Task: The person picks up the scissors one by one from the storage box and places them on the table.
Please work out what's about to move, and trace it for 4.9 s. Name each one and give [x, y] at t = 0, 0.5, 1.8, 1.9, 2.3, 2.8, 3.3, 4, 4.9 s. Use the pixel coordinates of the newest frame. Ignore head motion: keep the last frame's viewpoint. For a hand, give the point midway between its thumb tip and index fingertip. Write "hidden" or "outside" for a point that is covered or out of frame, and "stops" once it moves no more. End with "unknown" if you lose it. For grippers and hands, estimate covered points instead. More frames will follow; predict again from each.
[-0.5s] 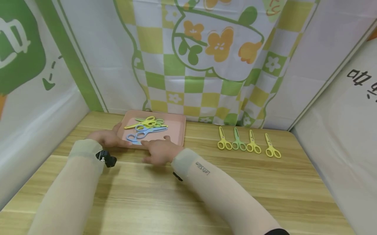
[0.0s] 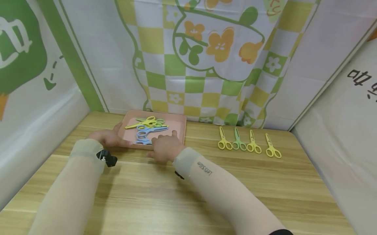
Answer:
blue scissors: [144, 142] [150, 140] [167, 138] [168, 138] [170, 137] [173, 135] [189, 134] [202, 143] [205, 137]
right hand: [145, 148] [150, 144] [169, 140] [170, 140] [173, 141] [176, 140] [191, 141] [203, 147] [201, 146]

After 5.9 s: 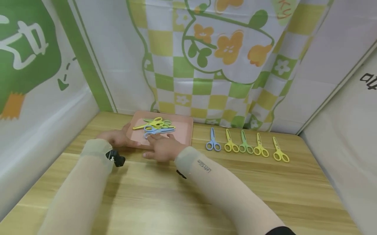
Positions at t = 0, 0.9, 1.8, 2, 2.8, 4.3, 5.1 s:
blue scissors: [158, 132] [166, 135] [167, 138] [170, 139] [177, 138] [269, 180] [277, 176]
right hand: [141, 144] [145, 145] [168, 140] [171, 140] [181, 143] [271, 185] [279, 180]

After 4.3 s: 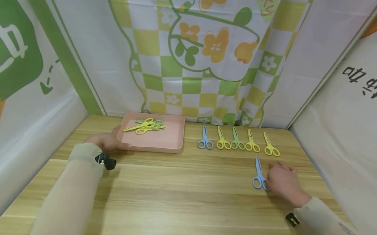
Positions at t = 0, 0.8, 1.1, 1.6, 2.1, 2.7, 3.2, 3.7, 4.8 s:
blue scissors: [260, 176] [267, 170] [265, 170] [260, 163] stops
green scissors: [155, 123] [155, 123] [155, 123] [155, 123] [155, 123] [155, 123] [155, 123] [154, 127] [167, 138]
yellow scissors: [141, 125] [141, 125] [141, 125] [141, 125] [141, 125] [141, 125] [141, 125] [149, 132] [156, 144]
right hand: [262, 180] [270, 175] [270, 176] [257, 167] [195, 140] [152, 131] [146, 134] [157, 139] [175, 139]

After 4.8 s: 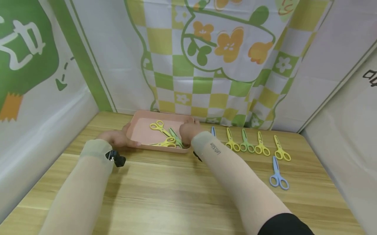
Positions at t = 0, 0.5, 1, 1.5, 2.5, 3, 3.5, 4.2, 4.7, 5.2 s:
green scissors: [176, 138] [178, 134] [181, 131] [196, 135] [247, 171] [253, 173] [254, 172] [255, 172] [257, 168] [257, 168]
right hand: [183, 139] [182, 137] [187, 135] [200, 142] [250, 175] [251, 171] [246, 177] [247, 171] [228, 161] [177, 150]

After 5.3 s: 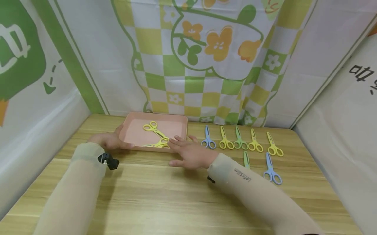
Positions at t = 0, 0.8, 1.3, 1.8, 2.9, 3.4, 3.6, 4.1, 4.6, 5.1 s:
yellow scissors: [158, 144] [161, 142] [164, 142] [164, 143] [168, 138] [170, 137] [172, 136] [186, 140] [205, 159] [224, 173]
right hand: [164, 151] [163, 143] [173, 140] [173, 141] [174, 138] [178, 138] [180, 139] [192, 144] [212, 163] [230, 175]

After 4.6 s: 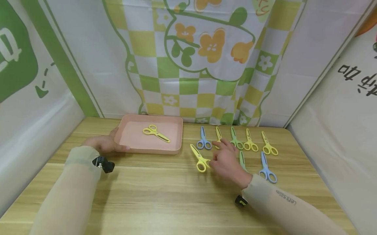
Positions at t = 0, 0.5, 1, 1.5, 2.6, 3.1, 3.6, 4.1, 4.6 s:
yellow scissors: [200, 159] [218, 172] [222, 179] [222, 175] [223, 159] stops
right hand: [208, 163] [225, 174] [226, 182] [221, 184] [184, 151] [153, 148] [153, 147] [149, 147] [155, 141]

